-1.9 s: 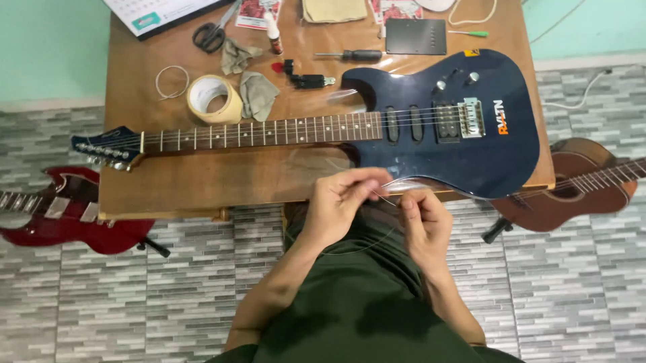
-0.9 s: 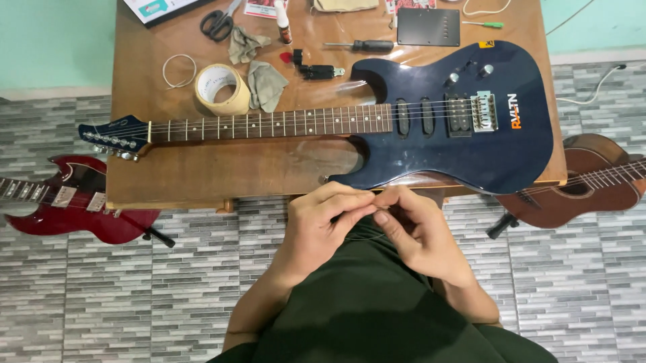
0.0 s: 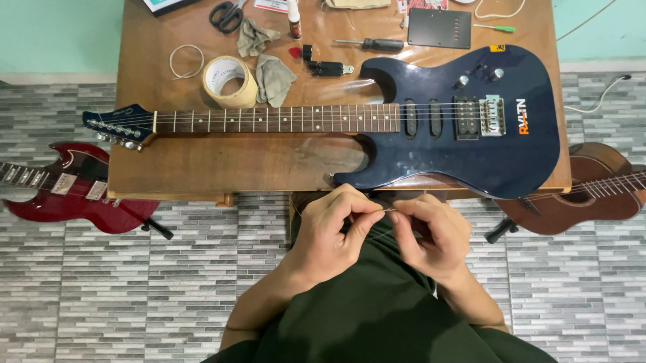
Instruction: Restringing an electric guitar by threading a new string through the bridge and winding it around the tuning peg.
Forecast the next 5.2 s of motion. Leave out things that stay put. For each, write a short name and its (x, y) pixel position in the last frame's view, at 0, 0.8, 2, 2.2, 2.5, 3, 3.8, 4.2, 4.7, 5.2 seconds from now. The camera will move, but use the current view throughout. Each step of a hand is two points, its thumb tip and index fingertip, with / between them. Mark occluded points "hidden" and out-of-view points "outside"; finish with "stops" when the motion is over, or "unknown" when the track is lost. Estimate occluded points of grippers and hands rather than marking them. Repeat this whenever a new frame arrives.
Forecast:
loose metal guitar string: (389, 210) (393, 220) (404, 224) (398, 233) (396, 222) (394, 225) (391, 244) (379, 210) (384, 217) (378, 224)
left hand: (379, 208)/(378, 211) (388, 219)/(386, 218) (397, 228)/(393, 219) (391, 226)/(386, 220) (391, 227)/(384, 221) (392, 227)/(384, 224) (386, 238)/(381, 231) (372, 209)/(371, 206) (380, 215)/(378, 210) (369, 219)/(366, 217)
right hand: (392, 212)/(393, 205) (399, 222)/(395, 223) (405, 224)/(405, 224) (400, 235)/(403, 236) (405, 223)/(398, 220) (391, 225)/(397, 226) (393, 249)/(395, 245) (380, 215)/(383, 210) (384, 219)/(389, 217) (381, 224)/(382, 219)

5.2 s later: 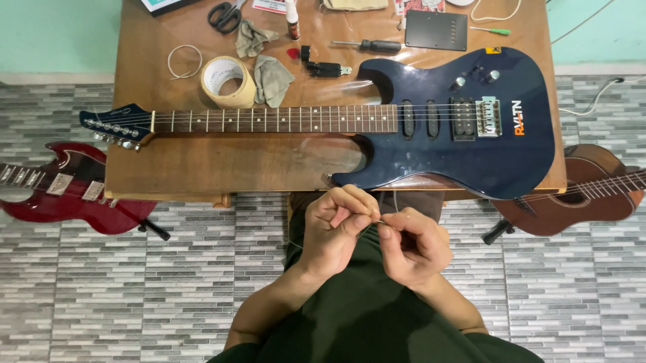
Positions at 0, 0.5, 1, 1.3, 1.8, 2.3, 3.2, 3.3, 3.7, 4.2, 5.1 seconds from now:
loose metal guitar string: (378, 222) (385, 225) (382, 227) (385, 236) (389, 228) (394, 223) (393, 227) (389, 225) (354, 225) (385, 221) (383, 239)
left hand: (370, 216)/(367, 214) (371, 233)/(365, 234) (371, 219)/(367, 217) (376, 224)/(370, 223) (378, 219)/(372, 220) (379, 224)/(371, 224) (377, 225)/(369, 223) (376, 222)/(369, 222) (340, 215)/(331, 216) (377, 219)/(373, 213) (374, 235)/(367, 229)
right hand: (382, 222)/(382, 217) (387, 229)/(395, 227) (381, 227)/(384, 225) (389, 242)/(388, 235) (387, 230)/(391, 223) (393, 221)/(404, 226) (393, 226)/(403, 223) (389, 226)/(397, 223) (365, 232)/(360, 230) (393, 231)/(391, 227) (388, 240)/(390, 238)

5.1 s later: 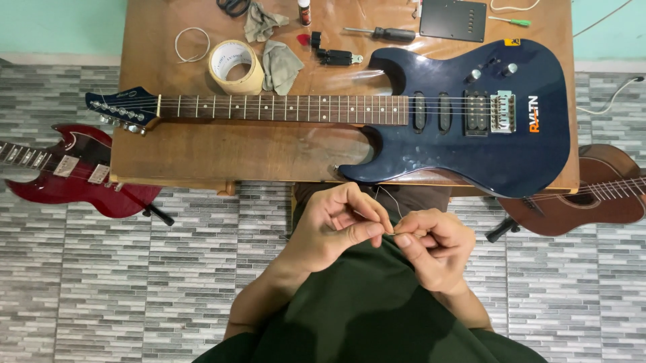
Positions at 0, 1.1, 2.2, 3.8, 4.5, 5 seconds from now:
loose metal guitar string: (391, 234) (395, 229) (382, 204) hidden hidden hidden
left hand: (382, 229)/(375, 223) (391, 234)/(386, 232) (374, 194)/(369, 189) (437, 243)/(447, 211) (284, 87)/(287, 85) (277, 85)/(281, 83)
right hand: (395, 235)/(398, 233) (401, 228)/(403, 224) (388, 210)/(388, 203) unknown

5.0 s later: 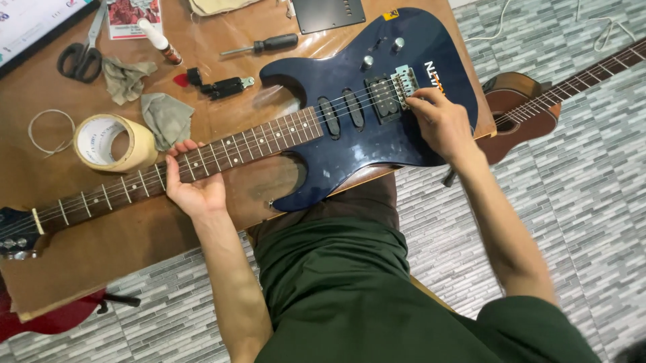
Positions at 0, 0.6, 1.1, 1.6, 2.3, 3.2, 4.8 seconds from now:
loose metal guitar string: hidden hidden hidden (351, 253) (343, 209) (294, 266) (505, 110)
left hand: (167, 154)/(172, 149) (163, 157)/(172, 153) (312, 236)/(283, 198) (268, 232)/(289, 242) (341, 234)/(347, 248) (224, 292)/(239, 281) (178, 187)/(183, 185)
right hand: (414, 107)/(406, 103) (418, 104)/(416, 91) (404, 167)/(390, 171) (404, 106)/(416, 92) (335, 190)/(320, 180) (345, 260)/(344, 257) (500, 121)/(492, 124)

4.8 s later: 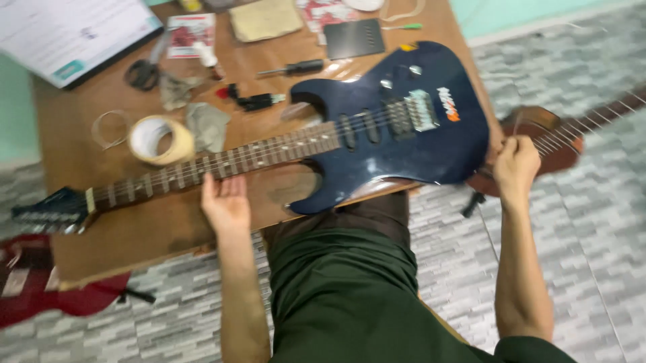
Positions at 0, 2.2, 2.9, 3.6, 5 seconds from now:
dark blue electric guitar: (335, 135) (306, 104) (303, 112) (300, 113) (325, 146)
loose metal guitar string: (517, 129) hidden (442, 104) (434, 99) hidden
left hand: (206, 177)/(210, 177) (433, 83)/(413, 29) (431, 77)/(413, 18) (430, 74)/(414, 10) (454, 96)/(435, 73)
right hand: (512, 139)/(504, 142) (590, 49)/(567, 62) (443, 110)/(436, 110) (435, 105)/(427, 105) (448, 133)/(455, 138)

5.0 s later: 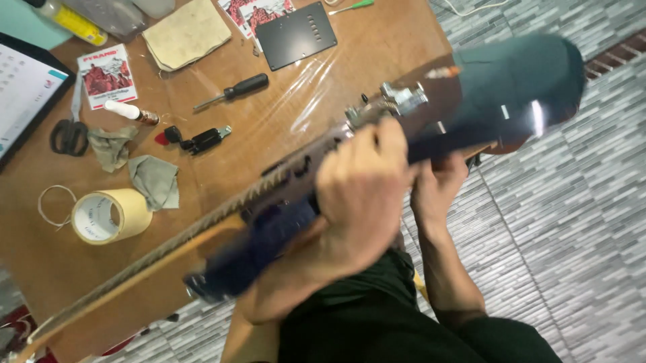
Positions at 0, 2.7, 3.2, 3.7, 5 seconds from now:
dark blue electric guitar: (288, 187) hidden hidden (271, 146) (285, 163)
right hand: (420, 152)/(428, 160) (353, 126)/(353, 134) (354, 133)/(356, 136) (349, 127)/(352, 132) unknown

